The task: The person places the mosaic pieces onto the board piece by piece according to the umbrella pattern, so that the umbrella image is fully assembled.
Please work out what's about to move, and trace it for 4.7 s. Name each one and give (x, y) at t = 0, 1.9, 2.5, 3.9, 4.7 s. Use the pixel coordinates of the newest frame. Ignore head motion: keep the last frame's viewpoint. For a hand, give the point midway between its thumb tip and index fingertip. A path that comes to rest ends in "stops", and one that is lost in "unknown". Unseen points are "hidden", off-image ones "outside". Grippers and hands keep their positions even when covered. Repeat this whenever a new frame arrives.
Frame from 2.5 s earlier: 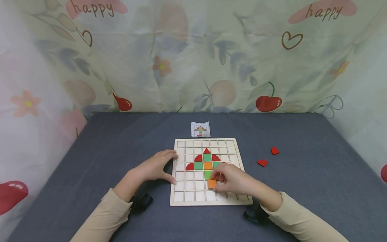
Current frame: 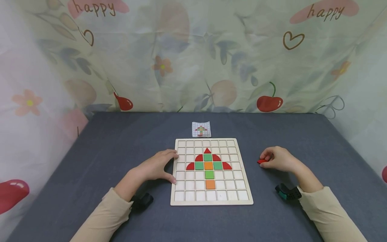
red quarter-circle tile: (262, 161) (226, 173) (215, 191) (211, 195) (211, 195)
right hand: (258, 161) (226, 172) (216, 185) (213, 190) (261, 148)

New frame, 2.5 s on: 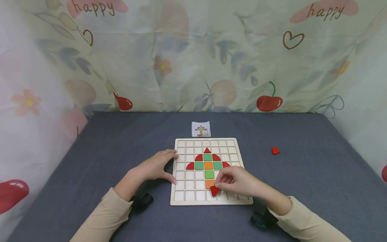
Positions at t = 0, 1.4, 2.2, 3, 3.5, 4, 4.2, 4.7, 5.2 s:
red quarter-circle tile: (275, 151) (275, 151) (275, 151) (275, 149) (265, 147) (254, 150) (249, 152) (237, 157) (226, 165)
right hand: (216, 185) (213, 190) (261, 148) (269, 148) (259, 147) (249, 150) (245, 152) (234, 158) (224, 166)

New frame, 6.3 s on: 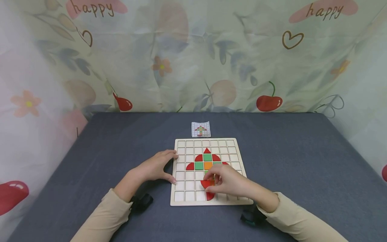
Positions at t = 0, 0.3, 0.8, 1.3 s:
red quarter-circle tile: (206, 184) (202, 190) (201, 194) (201, 195)
right hand: (205, 184) (201, 190) (201, 194) (201, 195)

